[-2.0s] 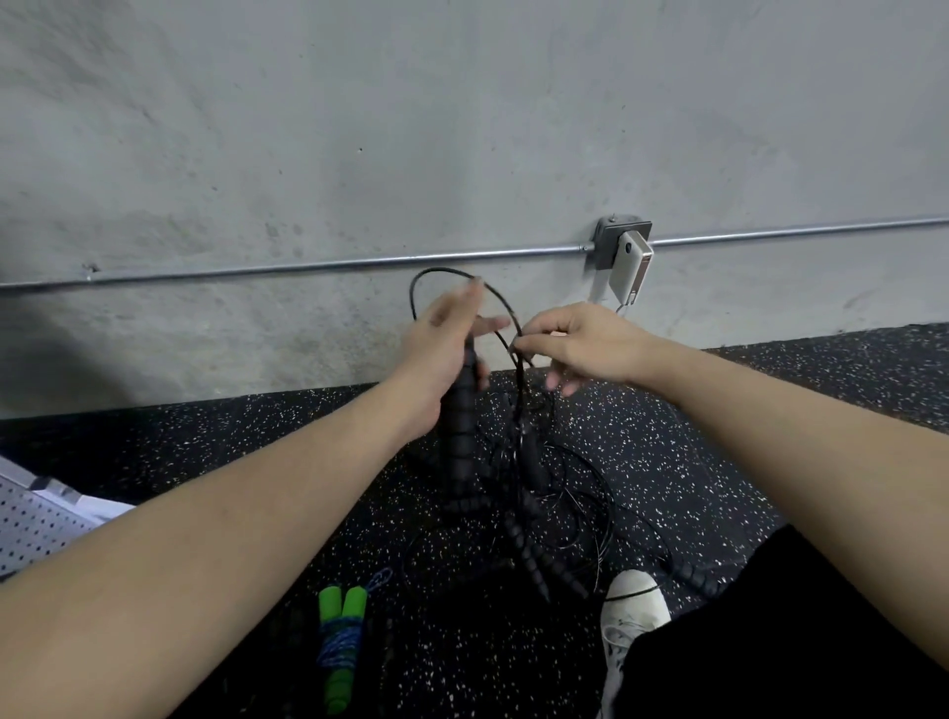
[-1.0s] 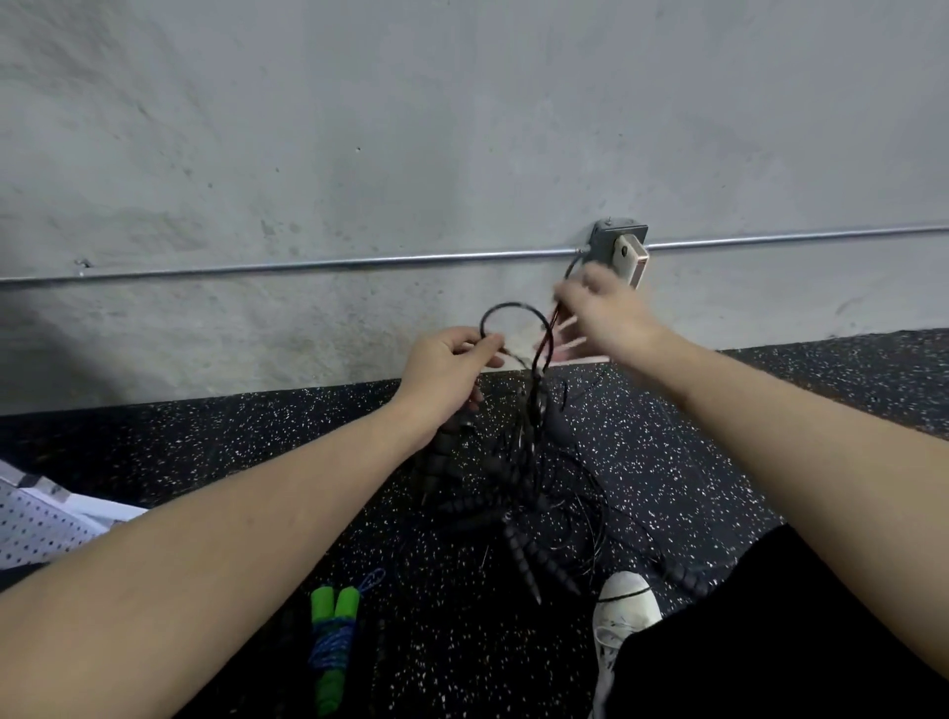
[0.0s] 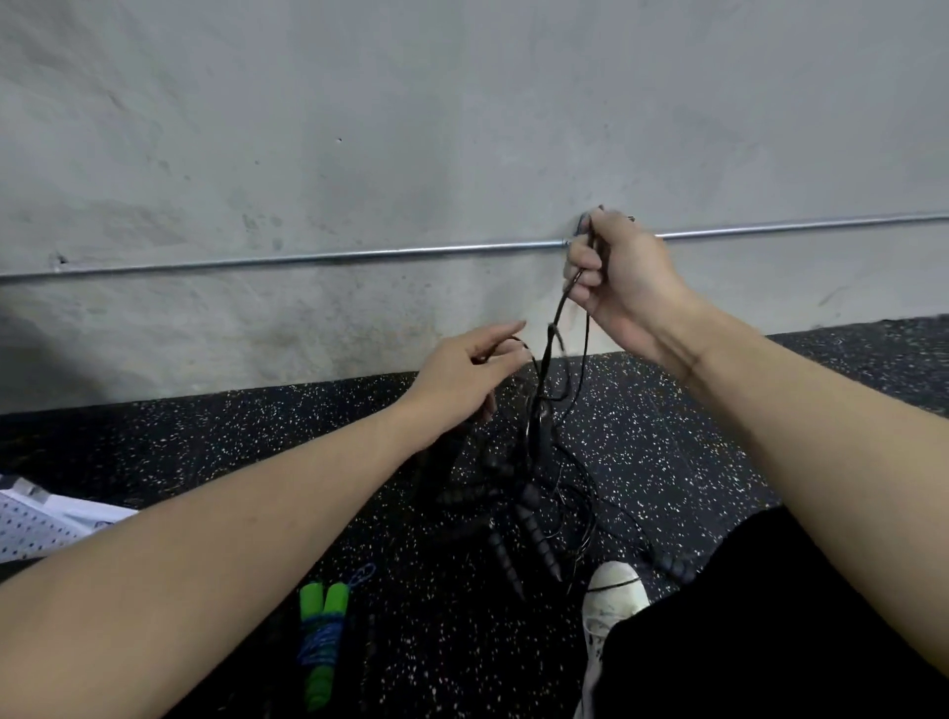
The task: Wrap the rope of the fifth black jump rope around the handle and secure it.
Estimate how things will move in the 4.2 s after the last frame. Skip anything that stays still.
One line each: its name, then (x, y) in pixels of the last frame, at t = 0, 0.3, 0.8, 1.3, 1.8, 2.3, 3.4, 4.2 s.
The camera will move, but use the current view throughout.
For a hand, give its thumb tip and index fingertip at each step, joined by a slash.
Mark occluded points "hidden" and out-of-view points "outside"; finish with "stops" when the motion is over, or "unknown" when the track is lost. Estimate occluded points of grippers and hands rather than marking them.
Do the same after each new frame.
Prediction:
black jump rope with foam handles: (512, 408) (501, 414) (484, 405) (461, 394) (456, 375) (489, 391) (456, 413) (480, 413)
left hand: (528, 354)/(528, 325) (539, 357)/(546, 360) (530, 328)/(525, 326) (474, 306)/(468, 314) (488, 252)/(478, 259) (498, 313)/(495, 310) (488, 333)/(490, 342) (522, 300)/(535, 318)
right hand: (588, 220)/(586, 226) (609, 226)/(602, 231) (500, 357)/(520, 352) (532, 290)/(528, 301) (526, 329)/(522, 343) (530, 294)/(531, 267) (636, 186)/(618, 186) (537, 330)/(520, 328)

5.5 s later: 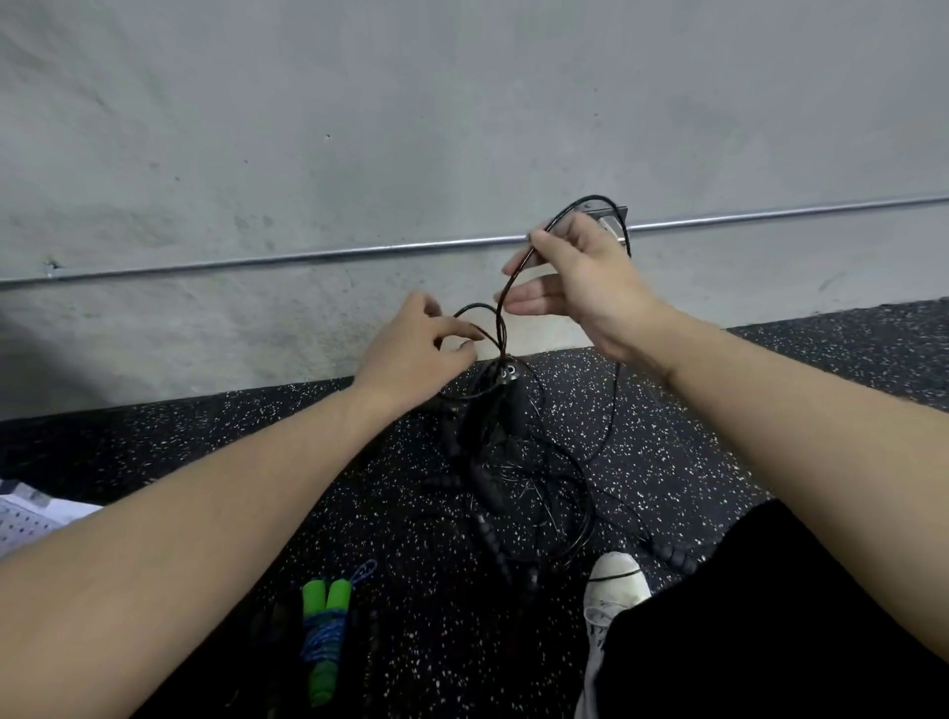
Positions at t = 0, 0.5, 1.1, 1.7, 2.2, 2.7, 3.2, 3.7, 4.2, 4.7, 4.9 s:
black jump rope with foam handles: (477, 400) (485, 397) (455, 380) (453, 381) (454, 373) (481, 362) (418, 353) (371, 322) (349, 343) (336, 341) (331, 323)
left hand: (475, 343)/(483, 338) (510, 343)/(509, 339) (467, 301)/(462, 297) (489, 290)/(499, 296) (473, 279)/(483, 289) (469, 298)/(450, 254) (382, 269)/(370, 227) (400, 342)/(393, 318) (351, 384)/(366, 342) (295, 335)/(355, 353) (307, 328)/(335, 305)
right hand: (532, 235)/(541, 246) (549, 227)/(544, 241) (525, 337)/(522, 337) (515, 343)/(506, 321) (499, 312)/(501, 287) (484, 277)/(482, 284) (385, 295)/(399, 282) (360, 262)/(380, 257) (373, 250)/(375, 308) (367, 246)/(407, 295) (368, 241)/(400, 277)

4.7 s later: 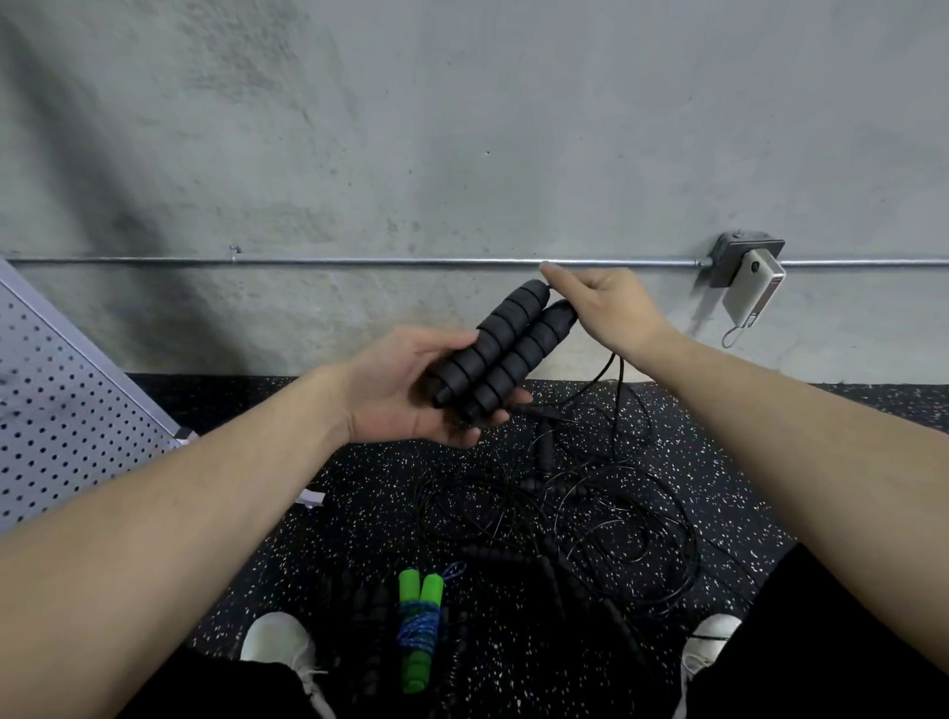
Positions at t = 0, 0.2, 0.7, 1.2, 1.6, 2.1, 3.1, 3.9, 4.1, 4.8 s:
black jump rope with foam handles: (504, 351) (497, 333) (441, 259) (439, 266) (467, 266) (518, 341) (484, 349) (502, 267) (515, 279) (537, 440)
left hand: (480, 342)/(523, 365) (483, 336)/(504, 316) (448, 270)/(430, 238) (471, 300)/(460, 280) (478, 293)/(489, 305) (487, 393)/(527, 381) (481, 378)/(475, 366) (469, 295)/(460, 290) (471, 299)/(487, 297) (505, 417)/(519, 406)
right hand: (543, 263)/(572, 315) (543, 258)/(562, 295) (488, 303)/(460, 269) (501, 336)/(474, 323) (556, 348)/(551, 378) (555, 360)/(581, 373) (497, 328)/(515, 364) (514, 333)/(531, 370) (524, 360)/(517, 388) (537, 376)/(574, 386)

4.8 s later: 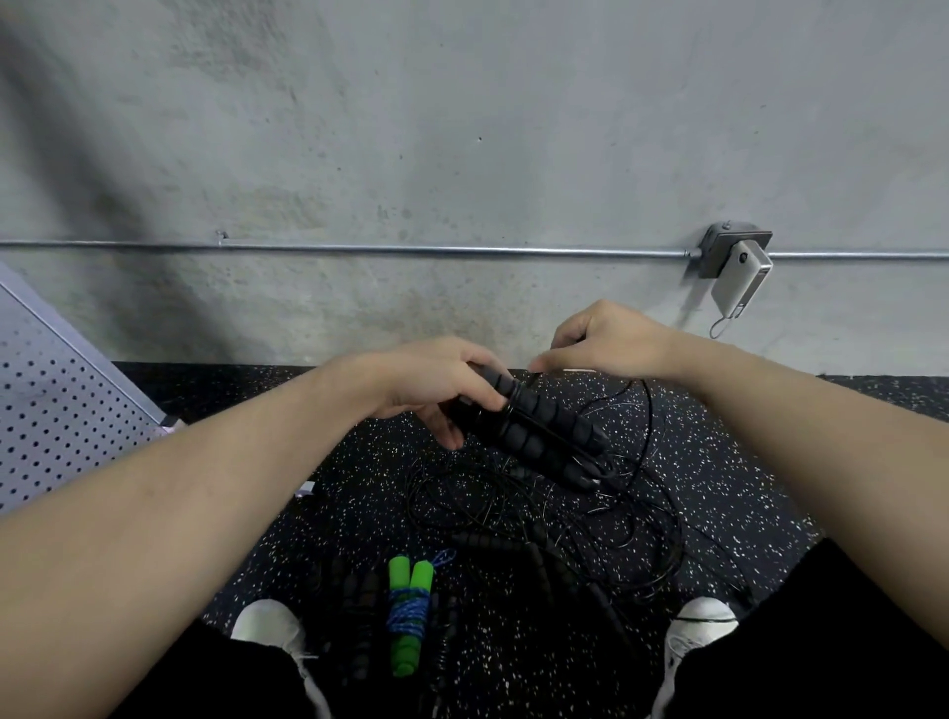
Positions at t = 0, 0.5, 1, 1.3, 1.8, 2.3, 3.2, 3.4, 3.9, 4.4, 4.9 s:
black jump rope with foam handles: (526, 426) (508, 405) (485, 303) (496, 282) (491, 277) (509, 299) (516, 387) (499, 362) (491, 318) (481, 265) (482, 264)
left hand: (495, 403)/(509, 392) (492, 390)/(506, 356) (459, 322)/(467, 309) (456, 308)/(475, 305) (466, 273)/(480, 298) (480, 293)/(496, 321) (516, 389)/(522, 345) (509, 366)/(502, 345) (491, 306)/(472, 305) (455, 257)/(479, 279) (451, 261)/(485, 284)
right hand: (527, 362)/(564, 372) (498, 335)/(522, 365) (484, 321)/(496, 365) (491, 308)/(481, 310) (496, 305)/(502, 306) (519, 342)/(550, 363) (525, 326)/(534, 326) (527, 326)/(531, 370) (508, 314)/(504, 346) (527, 338)/(519, 366) (539, 345)/(563, 377)

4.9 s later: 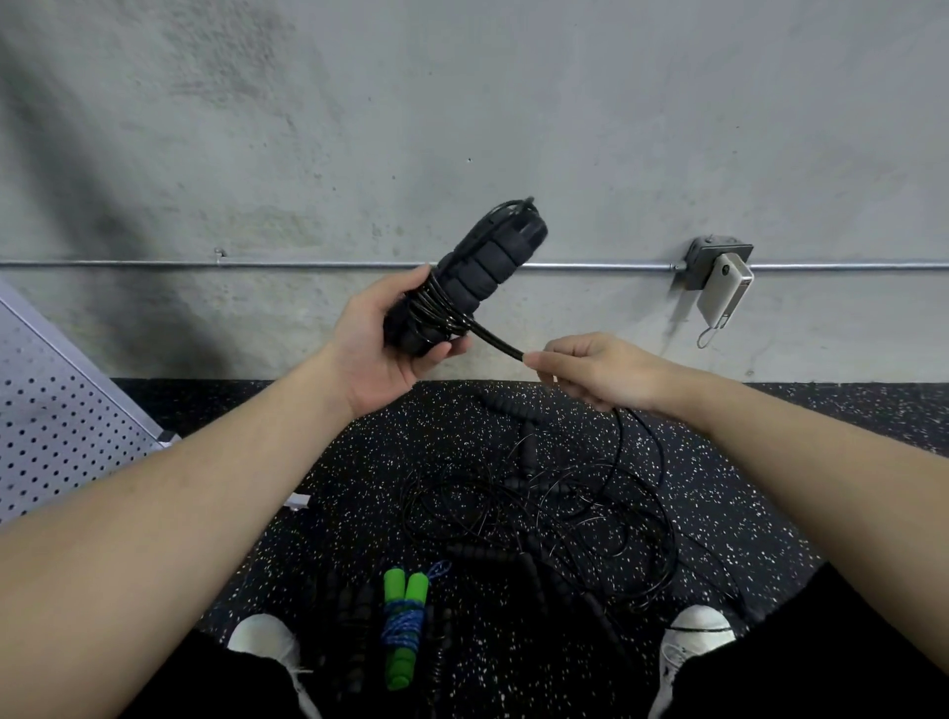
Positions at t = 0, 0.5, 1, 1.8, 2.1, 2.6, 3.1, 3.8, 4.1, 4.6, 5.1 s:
black jump rope with foam handles: (467, 280) (522, 420) (512, 396) (495, 339) (488, 307) (489, 325) (436, 298) (508, 407) (505, 433) (475, 381) (473, 358)
left hand: (437, 277)/(469, 300) (508, 414)/(508, 397) (505, 398)/(513, 355) (497, 336)/(491, 320) (473, 305)/(476, 297) (496, 312)/(501, 333) (434, 293)/(451, 308) (504, 426)/(531, 368) (504, 460)/(517, 380) (488, 398)/(463, 375) (498, 363)/(476, 354)
right hand: (524, 356)/(547, 387) (515, 357)/(544, 375) (519, 315)/(536, 374) (505, 325)/(512, 362) (500, 308)/(491, 335) (504, 333)/(499, 344) (520, 356)/(506, 377) (537, 376)/(535, 391) (505, 381)/(517, 404) (509, 339)/(510, 377) (498, 350)/(505, 383)

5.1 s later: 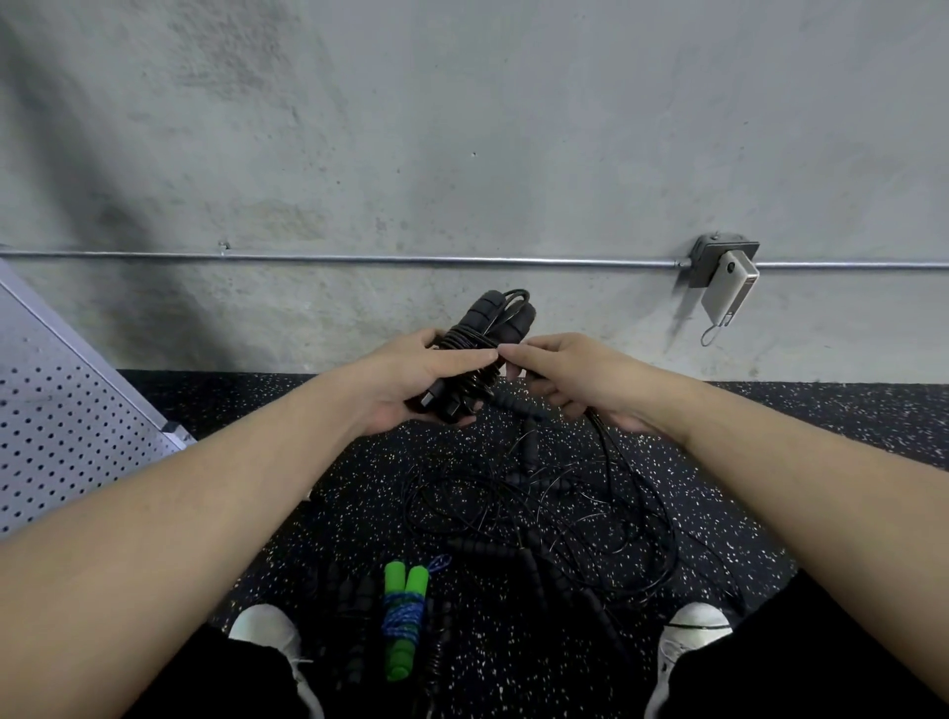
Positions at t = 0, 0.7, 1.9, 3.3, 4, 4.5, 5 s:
black jump rope with foam handles: (474, 353) (439, 306) (498, 407) (476, 348) (472, 316) (499, 317) (504, 321)
left hand: (499, 358)/(478, 349) (431, 285)/(460, 315) (518, 421)/(509, 399) (468, 290)/(509, 337) (474, 305)/(459, 290) (502, 326)/(491, 294) (507, 335)/(498, 303)
right hand: (500, 345)/(507, 377) (525, 370)/(547, 405) (511, 372)/(516, 370) (512, 325)/(531, 370) (517, 316)/(545, 310) (548, 301)/(542, 323) (556, 277)/(544, 281)

